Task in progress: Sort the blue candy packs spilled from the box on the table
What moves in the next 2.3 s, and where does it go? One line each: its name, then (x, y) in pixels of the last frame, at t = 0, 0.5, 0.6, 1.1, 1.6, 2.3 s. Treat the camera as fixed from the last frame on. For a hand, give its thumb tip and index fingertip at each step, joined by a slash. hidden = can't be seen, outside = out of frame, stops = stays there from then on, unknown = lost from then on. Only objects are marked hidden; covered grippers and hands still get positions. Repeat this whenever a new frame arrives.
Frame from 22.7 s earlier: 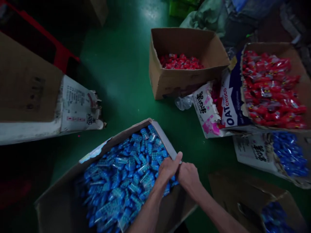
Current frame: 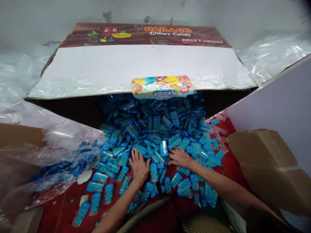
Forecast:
pile of blue candy packs: (153, 152) (152, 148) (150, 147) (150, 139) (157, 136) (166, 149)
left hand: (148, 158)/(141, 151) (140, 198)/(143, 184) (144, 196)/(147, 183) (156, 179)/(153, 167) (161, 169)/(158, 158) (175, 193)/(168, 181)
right hand: (169, 166)/(164, 155) (191, 200)/(182, 191) (190, 202)/(183, 191) (181, 179)/(179, 165) (189, 165)/(183, 156) (207, 186)/(207, 174)

